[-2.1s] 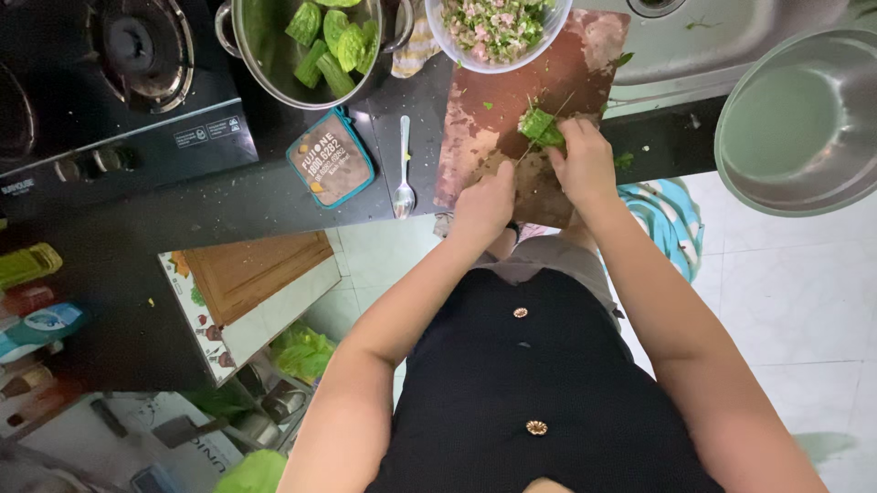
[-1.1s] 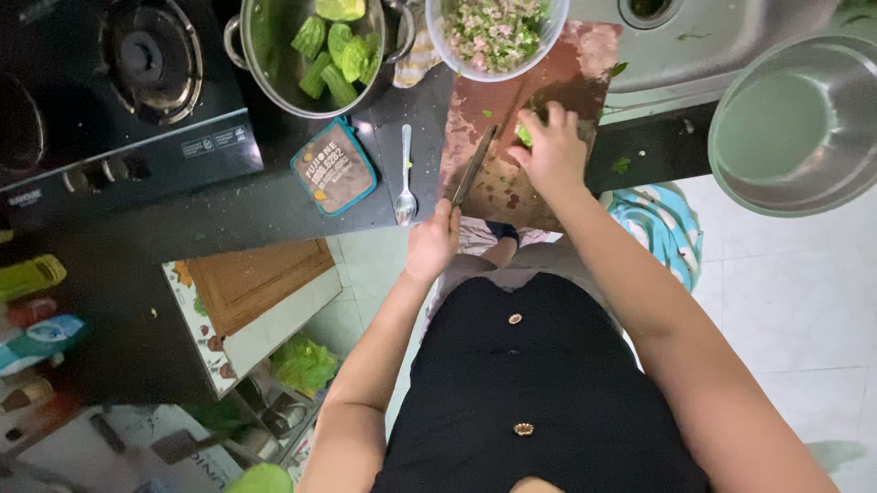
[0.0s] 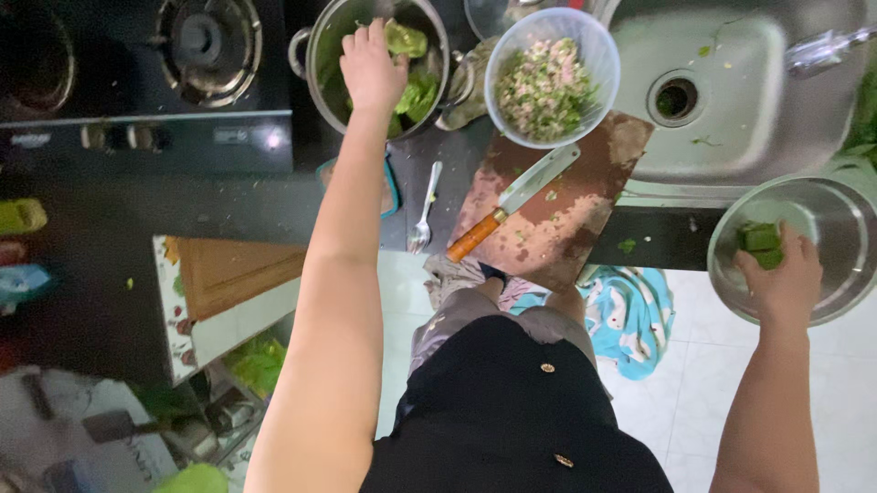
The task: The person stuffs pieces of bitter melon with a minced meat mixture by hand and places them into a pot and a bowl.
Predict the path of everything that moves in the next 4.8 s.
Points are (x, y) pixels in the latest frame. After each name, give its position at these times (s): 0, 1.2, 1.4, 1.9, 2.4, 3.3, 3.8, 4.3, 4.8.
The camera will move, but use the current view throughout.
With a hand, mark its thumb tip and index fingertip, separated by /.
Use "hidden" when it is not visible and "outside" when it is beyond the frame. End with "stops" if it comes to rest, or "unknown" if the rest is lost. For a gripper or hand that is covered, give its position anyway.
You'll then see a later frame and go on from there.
knife with wooden handle: (515, 199) (515, 199) (515, 199) (520, 209) (541, 226) (541, 222) (510, 222) (518, 212) (501, 236)
stuffed bitter melon piece: (761, 244) (802, 284) stops
stuffed bitter melon piece: (404, 40) (567, 220) (583, 223) (574, 198) (578, 197) (570, 195) (585, 196) (806, 241) (795, 245)
left hand: (401, 52)/(377, 17) (562, 253)/(582, 213) (525, 241)/(527, 200) (506, 232)/(499, 212) (515, 253)/(505, 249) (514, 242)/(510, 234) (483, 255)/(473, 247) (496, 248)/(494, 218) (398, 121)/(392, 94)
right hand: (738, 260)/(782, 229) (574, 230)/(559, 212) (591, 242)/(583, 211) (567, 216)/(589, 194) (570, 214)/(589, 198) (574, 208)/(593, 196) (558, 208)/(579, 174) (775, 245)/(819, 225) (798, 256)/(818, 241)

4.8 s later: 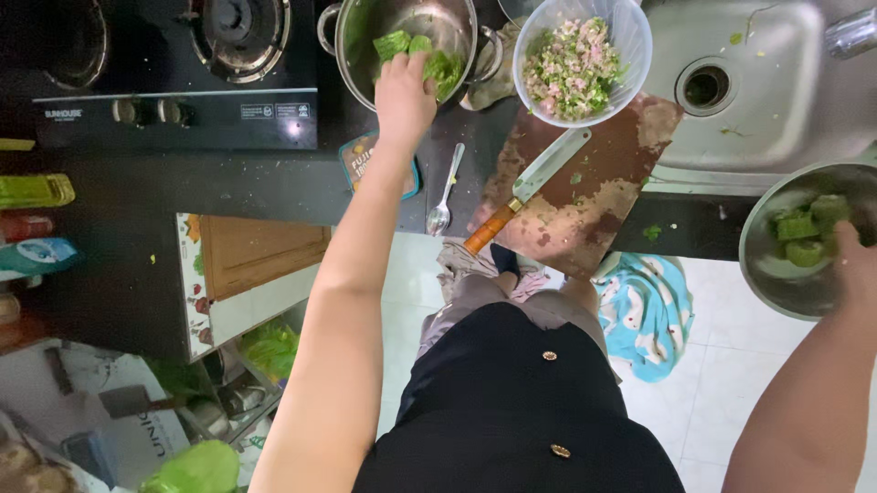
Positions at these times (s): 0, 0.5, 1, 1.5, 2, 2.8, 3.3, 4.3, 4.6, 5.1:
stuffed bitter melon piece: (832, 219) (870, 218) stops
hollowed bitter melon piece: (436, 66) (435, 44) (621, 128) (615, 98) (572, 71) (589, 64) (591, 68) (589, 68) (596, 62) (596, 59)
left hand: (430, 82)/(426, 54) (449, 58)/(425, 28) (587, 86)/(588, 44) (537, 69)/(541, 61) (551, 88)/(569, 33) (558, 72)/(544, 48) (572, 98)/(583, 71) (571, 69)/(565, 57) (574, 80)/(591, 54) (571, 73)/(568, 58)
right hand: (833, 234)/(855, 219) (723, 190)/(735, 166) (651, 118)/(624, 120) (649, 81)/(623, 90) (595, 61)/(583, 61) (612, 60)/(601, 51) (611, 62)/(607, 48) (605, 65)/(599, 55) (619, 63)/(613, 53) (607, 74)/(615, 47)

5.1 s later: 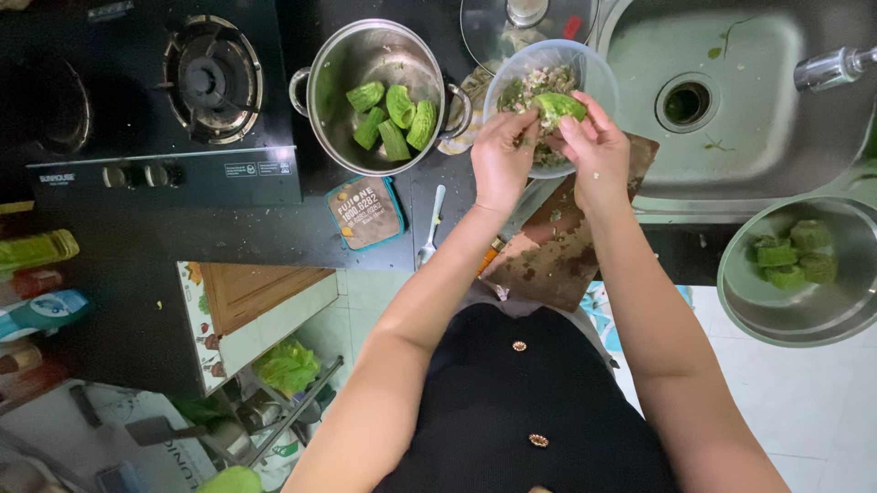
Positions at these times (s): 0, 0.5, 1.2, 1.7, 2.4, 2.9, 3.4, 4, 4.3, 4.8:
knife with wooden handle: (513, 227) (513, 227) (513, 227) (513, 227) (513, 227) (513, 227) (513, 227) (513, 227) (513, 227) (526, 212)
hollowed bitter melon piece: (559, 108) (568, 107) (549, 113) (555, 117) (560, 118) (565, 119) (565, 128) (577, 134) (585, 141) (603, 204)
left hand: (536, 123)/(532, 111) (541, 136)/(547, 110) (536, 129)/(533, 115) (540, 139)/(530, 113) (549, 148)/(562, 112) (550, 143)/(555, 121) (547, 137)/(530, 120) (546, 155)/(565, 114) (555, 162)/(599, 128) (510, 254)/(521, 210)
right hand: (569, 122)/(576, 96) (578, 117)/(580, 99) (564, 120)/(562, 99) (584, 116)/(572, 114) (586, 124)/(576, 115) (581, 129)/(577, 111) (577, 143)/(582, 111) (588, 144)/(589, 127) (601, 154)/(596, 146) (603, 221)/(618, 208)

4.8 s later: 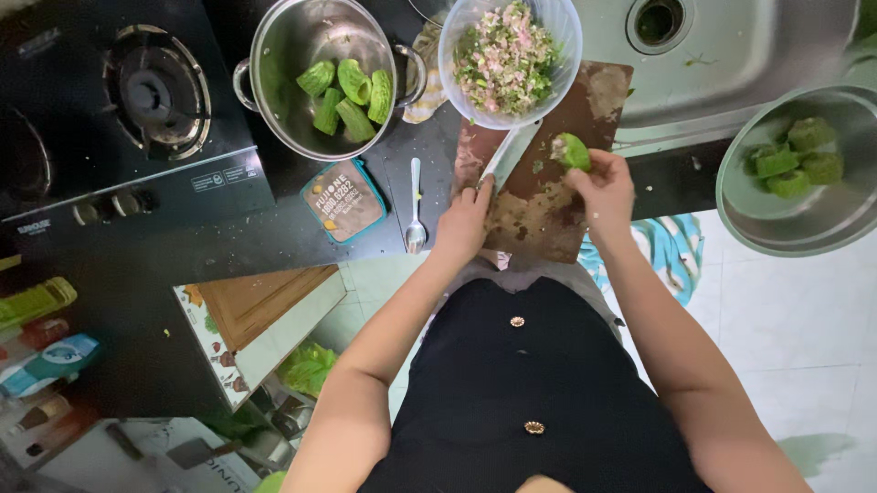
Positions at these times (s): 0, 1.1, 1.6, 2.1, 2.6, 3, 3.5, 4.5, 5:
knife with wooden handle: (491, 178) (542, 189) (537, 188) (510, 205) (478, 189) (490, 185) (481, 212) stops
hollowed bitter melon piece: (571, 152) (555, 161) (554, 162) (551, 160) (548, 172) (770, 196) (754, 178) (739, 216) (739, 216)
hollowed bitter melon piece: (354, 81) (354, 81) (354, 81) (354, 81) (354, 81) (354, 81) (348, 82) (591, 125) (558, 96)
left hand: (487, 224)/(489, 177) (515, 222)/(515, 213) (512, 221)/(513, 211) (495, 230)/(491, 224) (471, 221)/(459, 189) (481, 214)/(474, 178) (350, 94)/(337, 54) (503, 106)/(489, 40) (491, 76)/(496, 60)
right hand: (574, 171)/(589, 153) (557, 181)/(575, 168) (555, 183)/(572, 169) (557, 177)/(574, 161) (536, 184)/(541, 152) (739, 208)/(775, 182) (744, 200)/(770, 172) (623, 110)/(600, 104) (587, 81)/(577, 72)

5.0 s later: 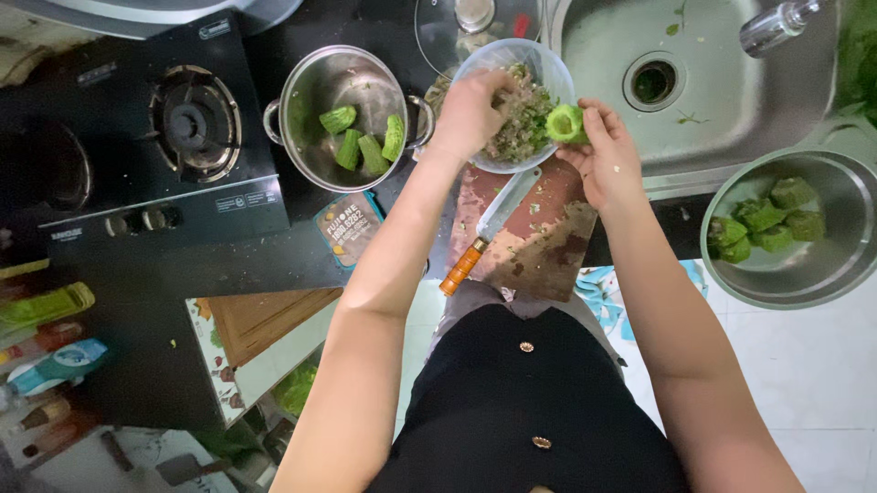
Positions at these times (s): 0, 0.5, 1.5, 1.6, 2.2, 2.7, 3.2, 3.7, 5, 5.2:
hollowed bitter melon piece: (566, 125) (545, 110) (540, 104) (543, 101) (544, 109) (531, 112) (535, 100) (540, 102) (545, 108) (559, 95)
left hand: (506, 103)/(511, 89) (511, 106)/(521, 74) (514, 115)/(503, 96) (514, 114)/(515, 101) (530, 117)/(538, 89) (515, 117)/(501, 101) (505, 115)/(502, 104) (518, 126)/(514, 106) (510, 148)/(535, 109) (497, 109)/(506, 80)
right hand: (592, 111)/(583, 104) (556, 97)/(557, 89) (546, 101)/(549, 83) (544, 100)/(550, 81) (555, 93)/(550, 82) (541, 110)/(538, 90) (543, 103)/(547, 81) (562, 95)/(551, 85) (561, 97)/(559, 87) (584, 86)/(577, 78)

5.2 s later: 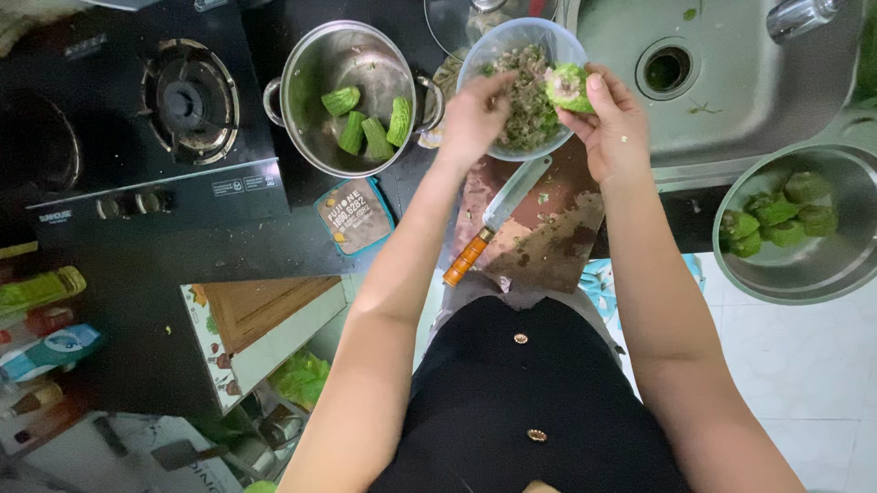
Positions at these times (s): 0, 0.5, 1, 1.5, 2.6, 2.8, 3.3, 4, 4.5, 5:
hollowed bitter melon piece: (570, 88) (566, 94) (548, 98) (549, 96) (549, 87) (547, 95) (548, 104) (568, 88) (563, 88) (575, 84)
left hand: (504, 100)/(515, 70) (520, 100)/(524, 83) (525, 98)/(517, 85) (545, 114)/(547, 86) (522, 103)/(507, 68) (528, 95)/(525, 67) (547, 126)/(547, 66) (503, 115)/(513, 101) (542, 101)/(539, 55) (534, 77)/(536, 57)
right hand: (596, 79)/(588, 70) (592, 89)/(587, 77) (564, 98)/(562, 79) (569, 93)/(564, 77) (571, 89)/(563, 68) (561, 100)/(559, 76) (574, 97)/(557, 92) (598, 86)/(580, 81) (573, 101)/(583, 74) (584, 97)/(596, 81)

